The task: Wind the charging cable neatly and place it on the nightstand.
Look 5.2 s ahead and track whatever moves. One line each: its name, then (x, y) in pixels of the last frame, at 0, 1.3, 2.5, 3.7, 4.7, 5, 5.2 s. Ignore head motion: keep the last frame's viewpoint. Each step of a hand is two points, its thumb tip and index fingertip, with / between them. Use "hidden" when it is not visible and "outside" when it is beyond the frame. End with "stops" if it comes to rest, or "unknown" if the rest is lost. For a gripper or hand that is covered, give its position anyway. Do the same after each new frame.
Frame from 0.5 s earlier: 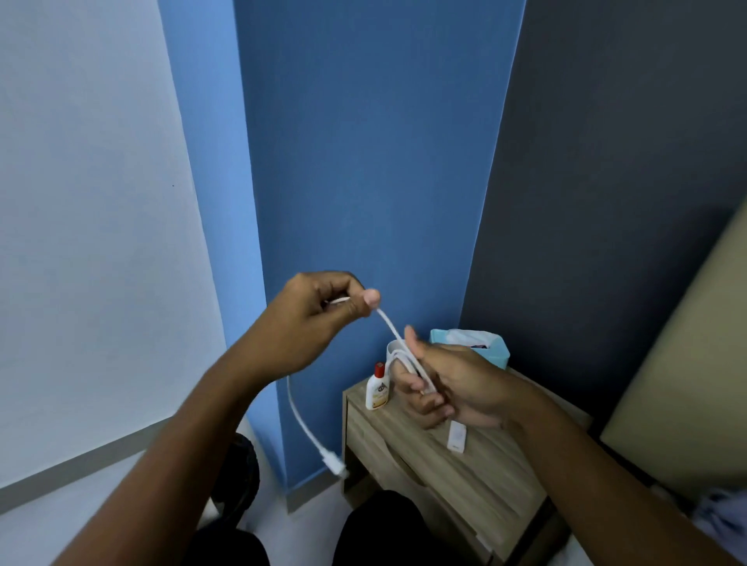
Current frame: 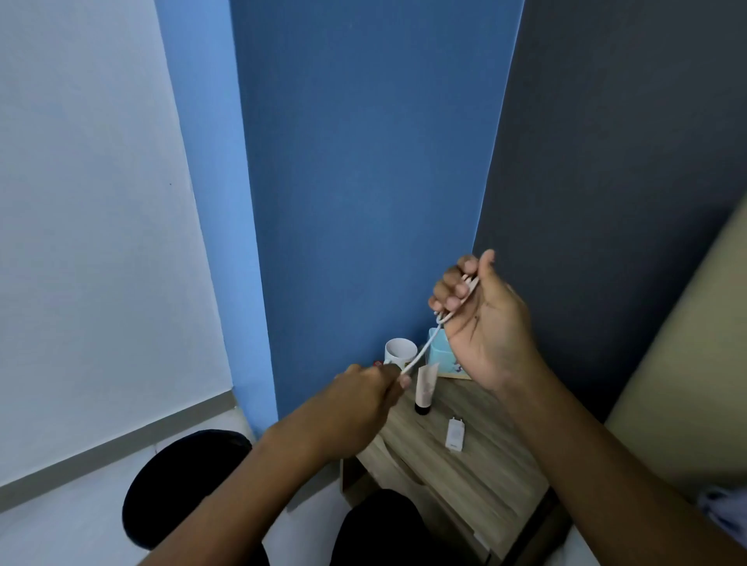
white charging cable: (453, 307) (427, 345) (397, 344) (406, 337) (491, 440) (475, 468) (473, 470)
left hand: (412, 375)/(390, 399) (413, 334)/(405, 353) (370, 312)/(386, 318) (379, 321)/(396, 321) (468, 426)/(476, 428) (455, 453)/(461, 456) (454, 453)/(451, 457)
right hand: (480, 252)/(464, 276) (432, 307)/(441, 350) (423, 345)/(408, 341) (432, 338)/(416, 338) (504, 441)/(502, 450) (486, 469)/(490, 481) (482, 469)/(490, 481)

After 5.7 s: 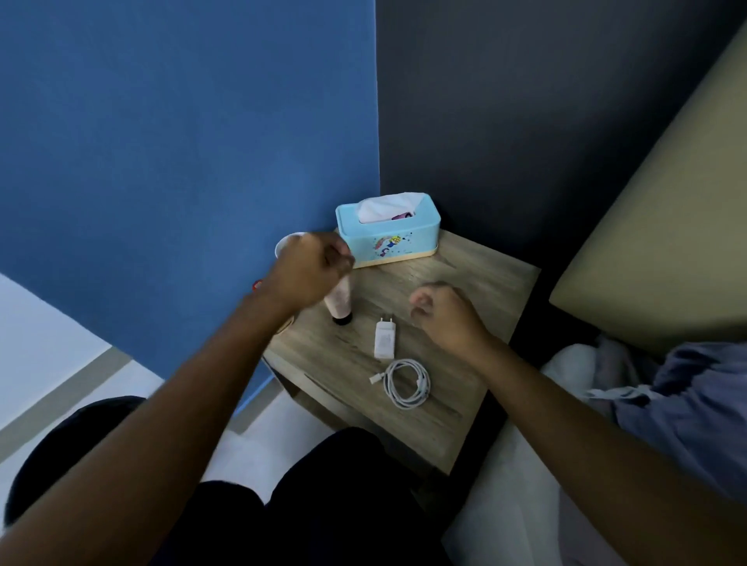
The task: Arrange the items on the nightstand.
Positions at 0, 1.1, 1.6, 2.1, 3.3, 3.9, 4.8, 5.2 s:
white charging cable: (405, 384) (405, 384) (405, 384) (405, 384) (405, 384) (405, 384) (404, 383) (449, 341)
white charger plug: (384, 338) (384, 338) (384, 338) (384, 338) (384, 338) (384, 338) (388, 333) (402, 311)
light blue tissue box: (389, 230) (472, 260) stops
white mug with yellow logo: (287, 246) hidden hidden (376, 218) stops
white bottle with red cap: (271, 308) (271, 308) (271, 308) (271, 308) (318, 257) stops
cream tube with black cap: (338, 300) (338, 300) (338, 300) (338, 300) (360, 263) stops
right hand: (410, 306)/(407, 296) (457, 273)/(470, 250) (458, 273)/(469, 251) (447, 270)/(462, 253) (362, 249)/(355, 236) (367, 252)/(359, 245) (398, 413)/(403, 387) (463, 367)/(458, 350)

